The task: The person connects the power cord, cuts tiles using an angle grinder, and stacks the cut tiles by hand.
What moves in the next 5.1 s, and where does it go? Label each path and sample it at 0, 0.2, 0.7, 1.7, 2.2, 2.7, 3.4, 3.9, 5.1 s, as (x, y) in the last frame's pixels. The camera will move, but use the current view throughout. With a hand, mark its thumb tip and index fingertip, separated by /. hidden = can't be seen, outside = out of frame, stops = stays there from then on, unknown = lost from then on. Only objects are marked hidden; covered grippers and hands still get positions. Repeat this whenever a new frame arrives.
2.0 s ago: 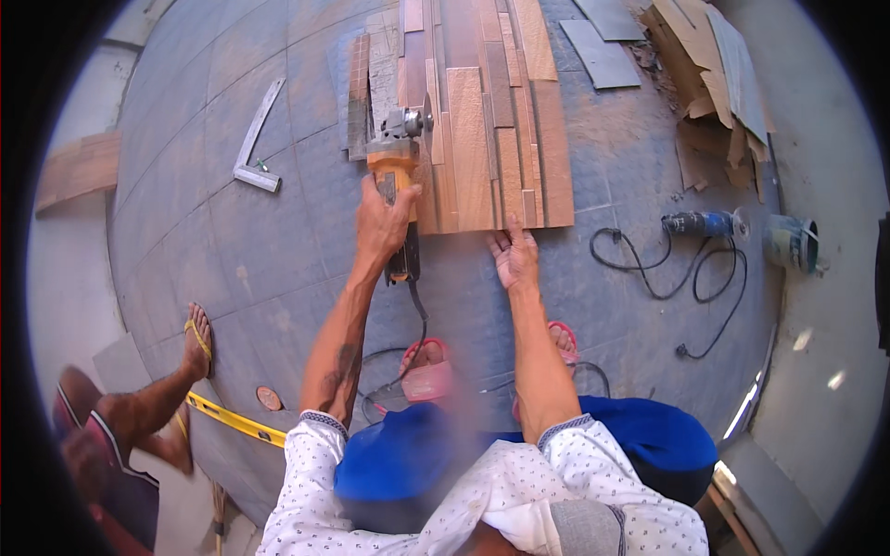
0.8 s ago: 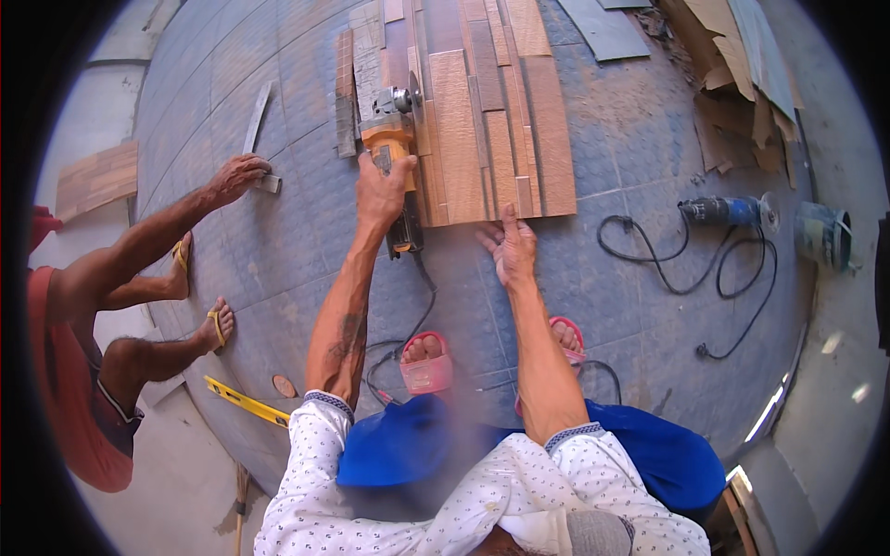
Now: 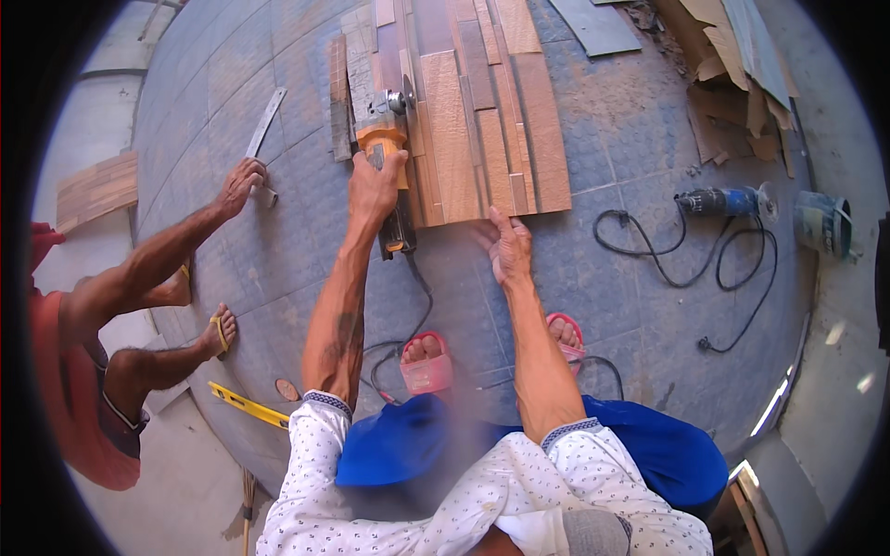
yellow and black angle grinder: (381, 153) (382, 156) (382, 167) (387, 194) (387, 204) (388, 216) (391, 227) (394, 236) (400, 261)
left hand: (400, 146)/(373, 152) (401, 152)/(373, 155) (402, 163)/(378, 167) (406, 189)/(384, 191) (405, 200)/(386, 203) (406, 215)/(386, 217) (409, 226)/(387, 226) (412, 234)/(390, 233) (417, 265)/(396, 260)

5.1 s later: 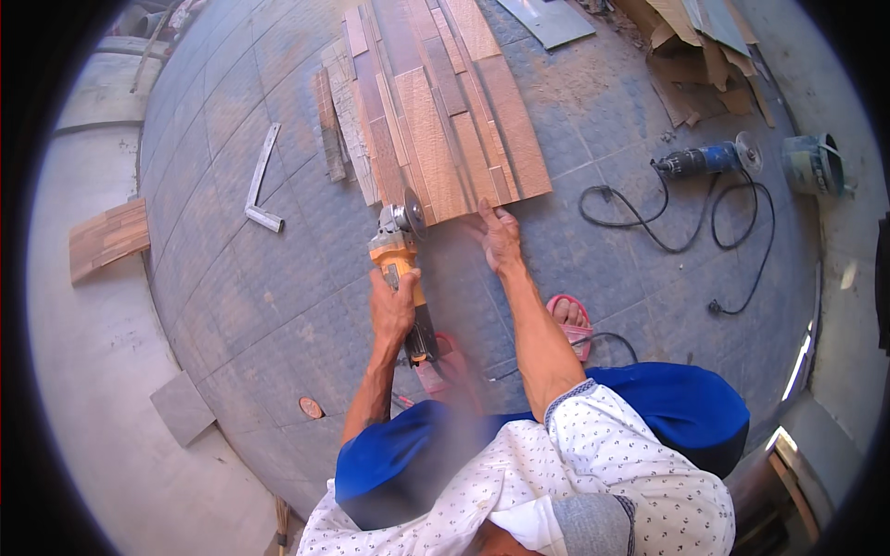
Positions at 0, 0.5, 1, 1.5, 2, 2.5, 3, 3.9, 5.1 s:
yellow and black angle grinder: (398, 267) (401, 280) (387, 273) (380, 284) (408, 265) (409, 259) (392, 270) (317, 333) (320, 350)
left hand: (414, 266)/(395, 269) (418, 278)/(399, 279) (401, 272)/(389, 271) (385, 283)/(381, 285) (415, 265)/(404, 270) (418, 256)/(404, 262) (399, 268)/(393, 269) (312, 328)/(322, 319) (330, 341)/(323, 344)
right hand: (485, 193)/(472, 198) (485, 193)/(473, 197) (485, 193)/(478, 194) (495, 186)/(489, 187) (500, 189)/(487, 189) (496, 191)/(483, 191) (504, 188)/(489, 192) (353, 359)/(373, 364) (397, 203)/(398, 206)

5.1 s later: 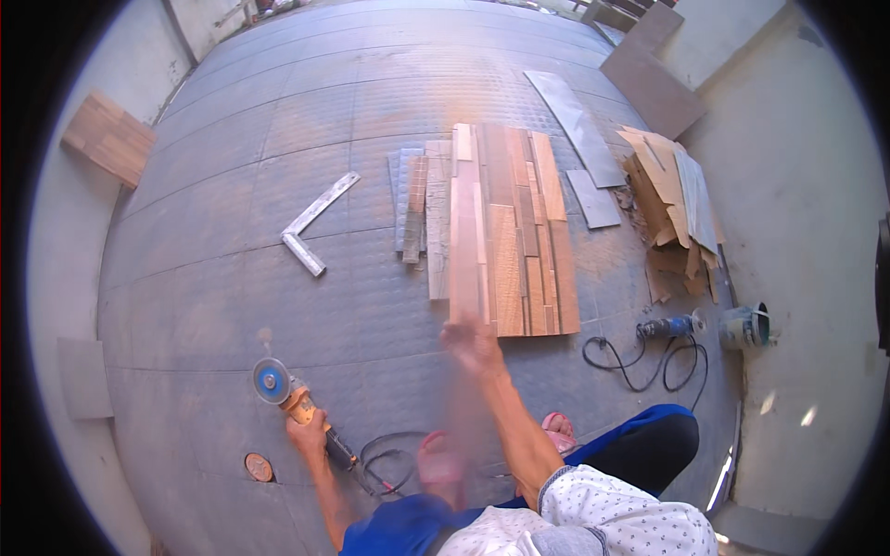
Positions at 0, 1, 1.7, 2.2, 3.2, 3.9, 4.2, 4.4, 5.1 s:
wood-pattern tile: (527, 227) (527, 227) (527, 227) (527, 227) (528, 245) (547, 207) (579, 130) (558, 96) (229, 14)
narrow wood-pattern tile strip: (466, 222) (379, 237) (213, 426) (222, 437) (217, 457) (214, 439) stops
left hand: (320, 406)/(306, 406) (349, 402)/(325, 399) (253, 461)/(228, 457) (257, 475)/(231, 468) (293, 537)/(263, 527) outside outside outside (164, 348)/(195, 382)
right hand: (464, 307)/(460, 309) (409, 365)/(409, 352) (370, 399)/(358, 362) (548, 225)/(545, 202) (545, 340)/(532, 345) (590, 278)/(579, 287) (612, 131)/(607, 138) (614, 80)/(612, 81) outside

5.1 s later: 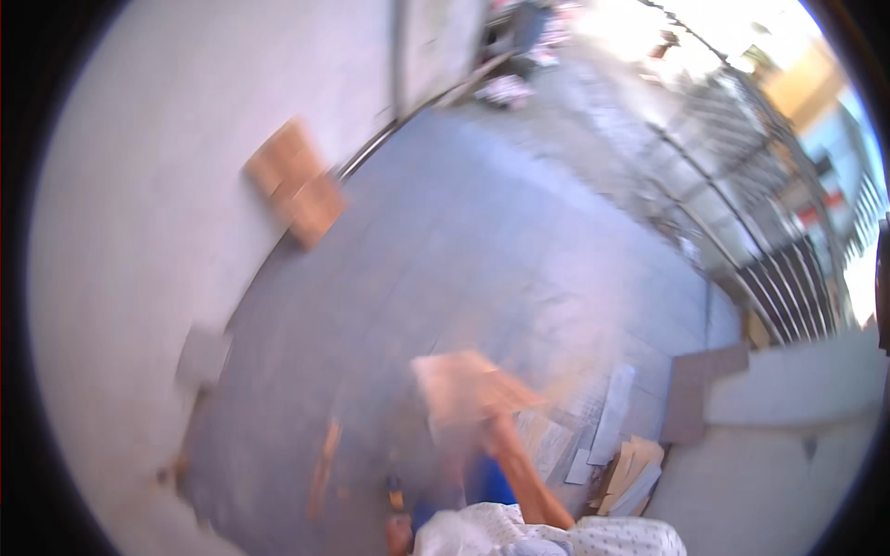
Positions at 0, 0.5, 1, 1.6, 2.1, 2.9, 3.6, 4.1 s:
wood-pattern tile: (466, 385) (325, 327) (285, 281) (259, 273) (240, 261) stops
wood-pattern tile: (296, 183) (296, 183) (296, 183) (296, 183) (296, 183) (294, 184) (309, 185) (319, 192)
left hand: (410, 510)/(408, 512) (300, 344)/(312, 341) (260, 300)/(266, 299) (229, 283)/(236, 284) (205, 255)/(212, 263) (252, 196)/(257, 207) (288, 196)/(278, 205) (309, 186)/(301, 189)
right hand: (487, 401)/(483, 393) (320, 327)/(323, 324) (270, 285)/(276, 289) (236, 264)/(243, 268) (229, 225)/(257, 223) (299, 139)/(313, 138) (320, 151)/(330, 150) (324, 219)/(336, 223)

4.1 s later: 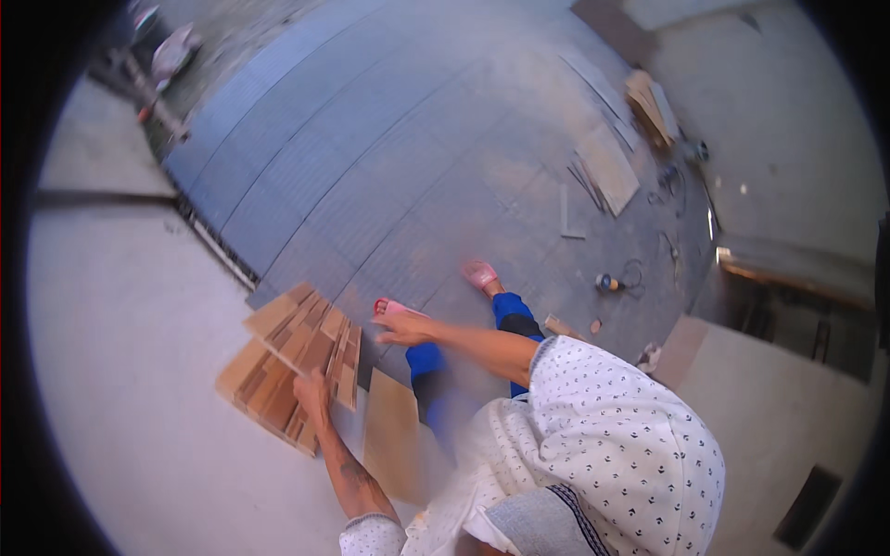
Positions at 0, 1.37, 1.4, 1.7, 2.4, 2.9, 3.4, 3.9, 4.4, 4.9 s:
wood-pattern tile: (309, 341) (639, 163) (644, 160) (684, 157) (724, 155) (752, 156) (734, 128) (637, 170) (602, 162) (600, 160)
left hand: (314, 362)/(314, 373) (653, 154)/(637, 147) (660, 153)/(646, 146) (702, 151)/(691, 146) (740, 160)/(734, 157) (792, 157)/(790, 154) (803, 164)/(786, 152) (648, 193)/(641, 195) (606, 179)/(598, 182) (603, 175)/(596, 178)
right hand: (376, 335)/(370, 314) (602, 377)/(594, 377) (605, 375)/(597, 374) (580, 358)/(574, 358) (723, 246)/(720, 246) (747, 163)/(734, 159) (745, 143)/(736, 147) (657, 155)/(650, 154) (618, 143)/(615, 141) (614, 140)/(611, 136)

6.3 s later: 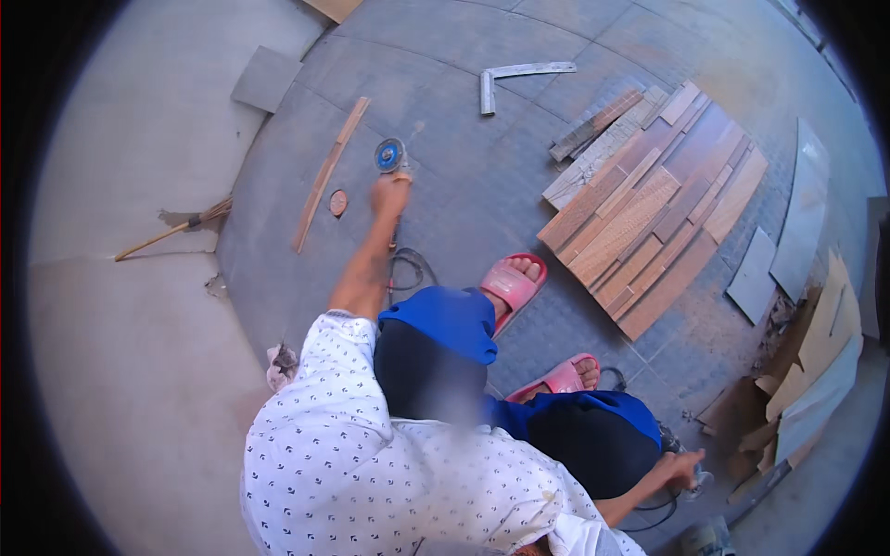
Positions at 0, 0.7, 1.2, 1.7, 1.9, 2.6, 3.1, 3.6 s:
yellow and black angle grinder: (391, 189) (410, 170) (560, 56) (614, 104) (642, 99) (619, 86) (591, 34) (666, 74)
left hand: (408, 173)/(397, 181) (423, 184)/(420, 181) (542, 60)/(570, 71) (617, 120)/(613, 117) (644, 115)/(634, 101) (604, 92)/(601, 100) (570, 51)/(573, 31) (668, 91)/(658, 83)
right hand: (718, 454)/(714, 465) (487, 198)/(508, 197) (558, 128)/(529, 117) (595, 169)/(589, 153) (598, 139)/(617, 135) (554, 191)/(554, 190) (532, 225)/(537, 220) (687, 171)/(706, 172)

